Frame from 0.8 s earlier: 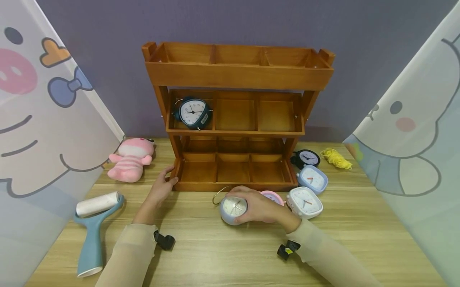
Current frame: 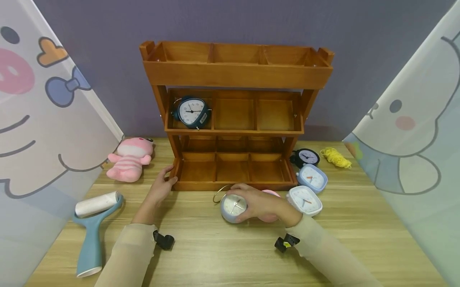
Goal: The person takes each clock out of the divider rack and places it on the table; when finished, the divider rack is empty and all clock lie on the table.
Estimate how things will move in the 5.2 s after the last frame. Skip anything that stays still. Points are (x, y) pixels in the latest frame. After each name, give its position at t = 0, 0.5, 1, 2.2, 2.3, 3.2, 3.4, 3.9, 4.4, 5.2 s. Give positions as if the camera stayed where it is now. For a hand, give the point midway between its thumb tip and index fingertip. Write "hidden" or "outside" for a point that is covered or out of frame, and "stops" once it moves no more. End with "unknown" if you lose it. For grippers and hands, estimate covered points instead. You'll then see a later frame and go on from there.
dark teal twin-bell alarm clock: (193, 112) (193, 112) (193, 112) (190, 111) (190, 112) (193, 110) (193, 108) (200, 127) (212, 152) (201, 191)
right hand: (229, 211) (225, 183) (209, 148) (183, 113) (183, 113) (187, 113) (186, 112) (195, 131) (209, 157) (198, 198)

